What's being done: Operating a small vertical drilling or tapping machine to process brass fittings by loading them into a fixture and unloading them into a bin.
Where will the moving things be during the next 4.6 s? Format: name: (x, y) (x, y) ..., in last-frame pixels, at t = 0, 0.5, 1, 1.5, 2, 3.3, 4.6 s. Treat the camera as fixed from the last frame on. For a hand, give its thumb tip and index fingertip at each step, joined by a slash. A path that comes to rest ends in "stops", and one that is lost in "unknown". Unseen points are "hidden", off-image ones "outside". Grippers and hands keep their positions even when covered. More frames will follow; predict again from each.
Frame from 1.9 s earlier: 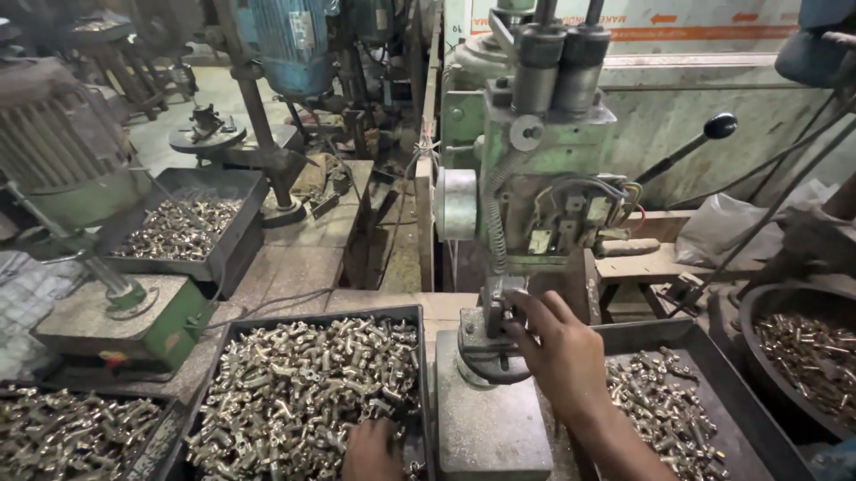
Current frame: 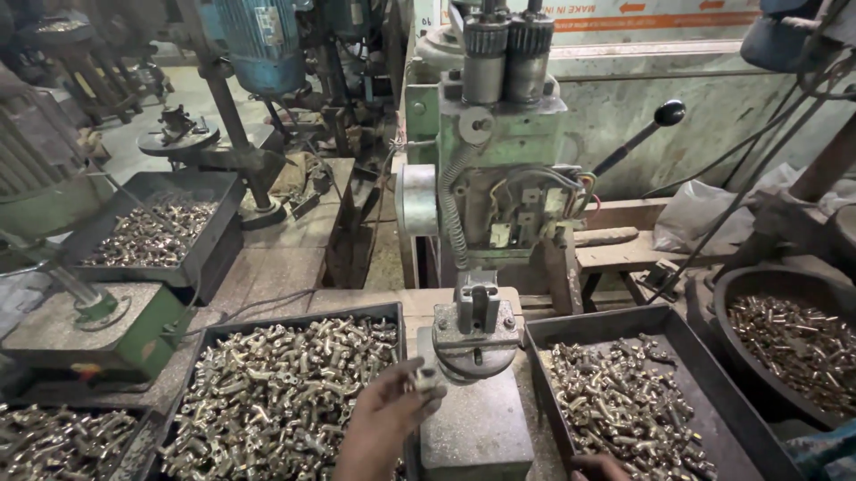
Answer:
black feed lever with ball knob: (638, 138) (638, 138) (638, 138) (623, 171) (571, 246) (634, 139) (588, 267)
brass fitting: (425, 378) (471, 324) (474, 302) (474, 301) (474, 301) hidden hidden
brass fitting: hidden hidden hidden hidden hidden (436, 357) (477, 298)
left hand: (420, 380)/(422, 363) (476, 338)/(474, 332) (485, 318)/(470, 334) (402, 373)/(396, 367) (395, 468)/(388, 441) (419, 359)/(429, 356) (379, 477)/(380, 451)

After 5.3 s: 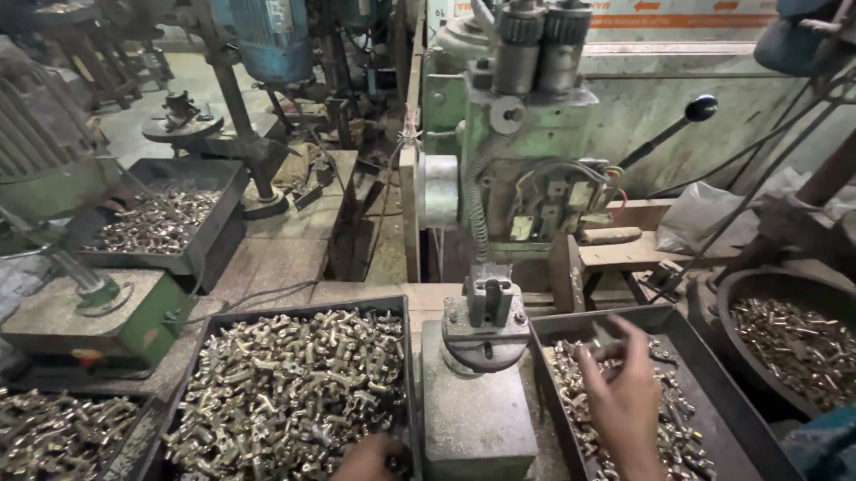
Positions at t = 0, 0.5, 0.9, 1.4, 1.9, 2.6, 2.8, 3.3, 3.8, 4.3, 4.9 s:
black feed lever with ball knob: (666, 135) (666, 135) (666, 135) (666, 135) (656, 143) (592, 243) (671, 133) (671, 133) (671, 133) (630, 253) (600, 254)
brass fitting: hidden hidden (399, 379) (495, 289) (496, 292) (496, 292) (496, 292) hidden hidden hidden hidden
brass fitting: hidden hidden hidden hidden hidden hidden hidden (339, 414) (492, 305) (496, 294) (496, 294)
left hand: (399, 475)/(403, 456) (402, 459)/(409, 436) (402, 374)/(400, 355) (505, 320)/(495, 303) (415, 361)/(406, 345) (363, 435)/(362, 422) (363, 437)/(362, 426) (352, 405)/(347, 406) (485, 323)/(480, 328) (437, 345)/(432, 347) (387, 453)/(390, 425)
right hand: (571, 357)/(595, 325) (542, 454)/(553, 428) (563, 448)/(570, 429) (581, 414)/(579, 400) (676, 92)/(654, 100) (579, 255)/(578, 258) (588, 297)/(587, 282) (548, 342)/(564, 310) (741, 129)/(757, 100) (631, 268)/(626, 261) (587, 267)/(586, 264)

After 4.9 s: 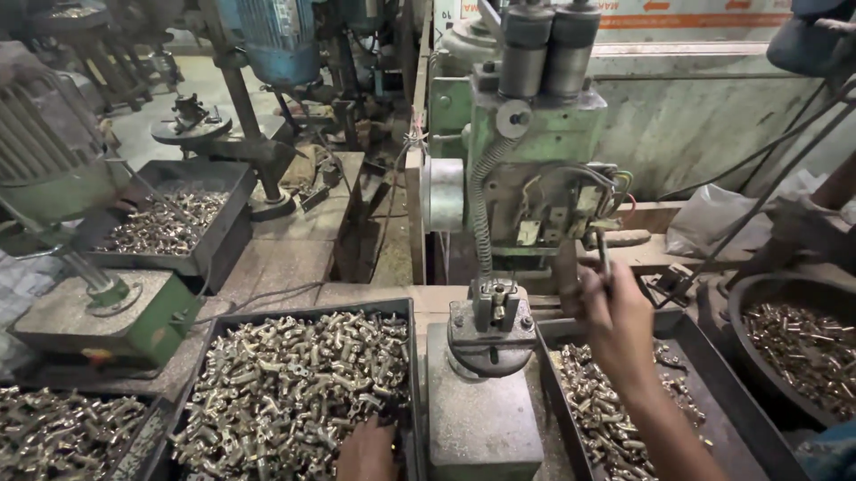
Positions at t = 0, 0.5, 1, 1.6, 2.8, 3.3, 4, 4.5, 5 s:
black feed lever with ball knob: (603, 261) (675, 137) (675, 137) (675, 137) (591, 244) (672, 138) (672, 138) (650, 153) (642, 249)
brass fitting: hidden hidden (362, 400) (501, 289) (499, 299) (497, 298) hidden hidden hidden
brass fitting: hidden hidden hidden hidden hidden hidden (419, 374) (492, 296) (500, 299)
left hand: (388, 458)/(391, 430) (402, 462)/(397, 428) (369, 398)/(362, 393) (522, 320)/(505, 295) (369, 446)/(372, 422) (385, 448)/(392, 425) (412, 385)/(412, 383) (499, 330)/(494, 320) (474, 361)/(473, 339)
right hand: (590, 273)/(590, 270) (507, 324)/(511, 288) (573, 405)/(588, 370) (582, 393)/(585, 373) (578, 249)/(586, 250) (508, 326)/(511, 286) (637, 350)/(657, 325) (666, 98)/(648, 103) (646, 262)/(642, 255)

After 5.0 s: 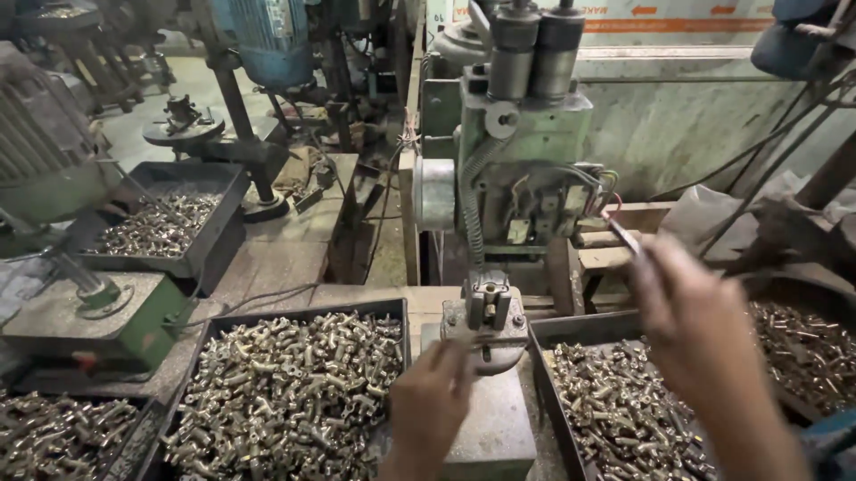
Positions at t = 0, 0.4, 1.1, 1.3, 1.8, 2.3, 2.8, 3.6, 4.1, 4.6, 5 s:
black feed lever with ball knob: (631, 244) (587, 248) (658, 137) (658, 137) (658, 137) (658, 137) (591, 253) (656, 137) stops
brass fitting: (490, 295) (490, 295) (490, 294) (602, 341) hidden hidden hidden hidden hidden hidden hidden
brass fitting: hidden hidden hidden hidden (452, 338) (494, 286) (487, 293) (487, 291) hidden hidden hidden
left hand: (467, 356)/(466, 335) (393, 444)/(395, 430) (374, 438)/(376, 441) (380, 429)/(375, 425) (451, 354)/(446, 320) (498, 332)/(492, 287) (378, 448)/(378, 440) (358, 436)/(356, 421) (358, 408)/(356, 394) (376, 381)/(371, 363) (436, 341)/(437, 318)
right hand: (634, 256)/(630, 250) (573, 250)/(584, 253) (495, 319)/(494, 285) (589, 350)/(614, 317) (601, 375)/(610, 352) (701, 80)/(719, 55) (584, 270)/(585, 262) (490, 318)/(491, 284) (597, 420)/(616, 392) (583, 433)/(591, 408) (579, 429)/(583, 410)

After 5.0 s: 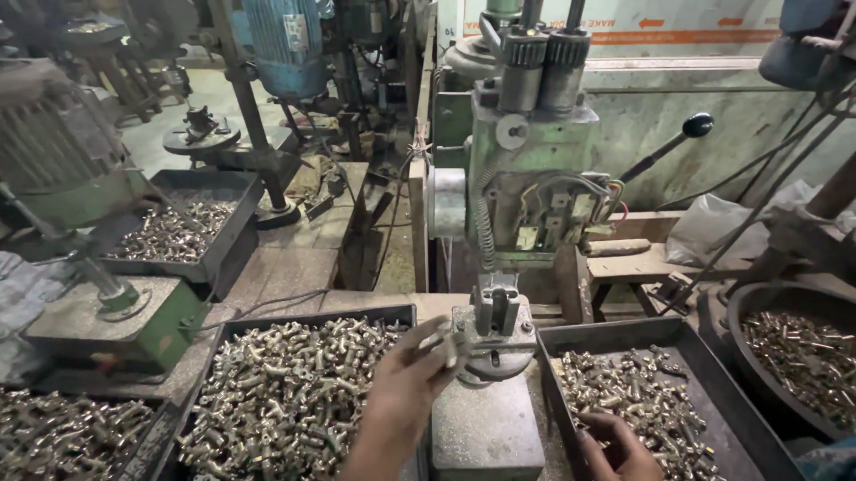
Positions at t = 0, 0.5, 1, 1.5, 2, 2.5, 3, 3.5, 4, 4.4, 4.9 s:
black feed lever with ball knob: (663, 150) (663, 150) (631, 236) (584, 248) (661, 148) (661, 148) (661, 148) (661, 148) (612, 262) (586, 245) (657, 151)
brass fitting: (444, 342) (489, 296) (494, 301) (494, 301) (492, 295) hidden hidden hidden hidden hidden hidden
brass fitting: hidden hidden hidden hidden hidden hidden (470, 339) (499, 291) (498, 299) stops
left hand: (442, 347)/(443, 324) (493, 349)/(490, 298) (344, 425)/(327, 390) (336, 423)/(320, 390) (336, 424)/(326, 395) (342, 414)/(329, 403) (475, 348)/(469, 318) (504, 339)/(497, 289) (347, 426)/(326, 398) (343, 426)/(321, 400) (338, 429)/(326, 418)
right hand: (582, 438)/(586, 419) (626, 330)/(637, 317) (640, 240)/(639, 227) (571, 252)/(578, 254) (502, 322)/(506, 283) (607, 382)/(635, 353) (595, 414)/(602, 392) (700, 202)/(713, 177) (613, 275)/(605, 268) (574, 250)/(580, 249) (498, 334)/(504, 293)

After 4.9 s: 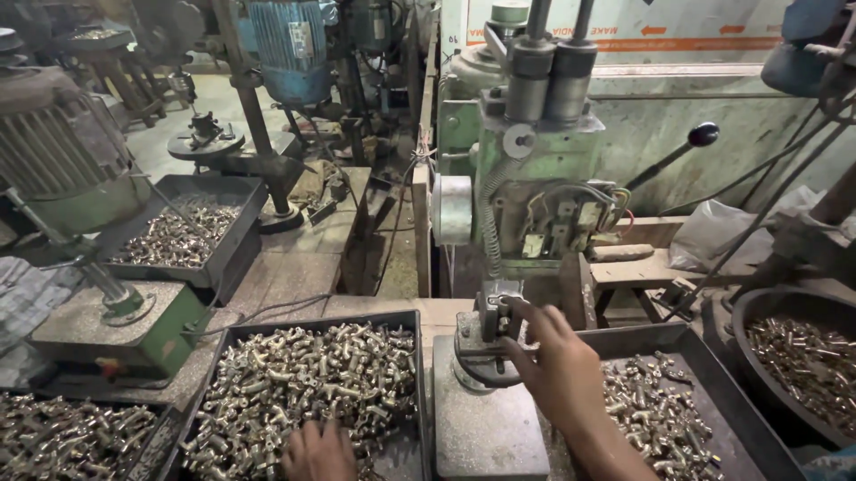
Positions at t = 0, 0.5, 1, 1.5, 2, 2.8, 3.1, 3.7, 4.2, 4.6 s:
black feed lever with ball knob: (667, 160) (667, 160) (667, 160) (667, 160) (611, 268) (668, 157) (668, 157) (659, 181) (589, 257) (662, 148)
brass fitting: (504, 307) (638, 397) hidden hidden hidden hidden hidden hidden hidden hidden
brass fitting: hidden hidden (436, 378) (507, 301) (504, 304) (502, 308) (622, 334) hidden hidden hidden
brass fitting: hidden hidden hidden hidden hidden (341, 427) (487, 337) (502, 308) stops
left hand: (348, 436)/(335, 425) (355, 447)/(340, 427) (427, 375)/(430, 378) (508, 317)/(502, 331) (366, 435)/(347, 417) (350, 427)/(340, 421) (485, 361)/(479, 341) (444, 370)/(441, 351) (374, 471)/(362, 428) (359, 452)/(360, 428)
right hand: (509, 342)/(515, 301) (616, 405)/(638, 377) (607, 449)/(617, 428) (731, 184)/(740, 173) (604, 285)/(605, 281) (507, 334)/(508, 300) (613, 331)/(642, 303) (674, 158)/(660, 161) (579, 261)/(586, 260) (552, 329)/(553, 301)

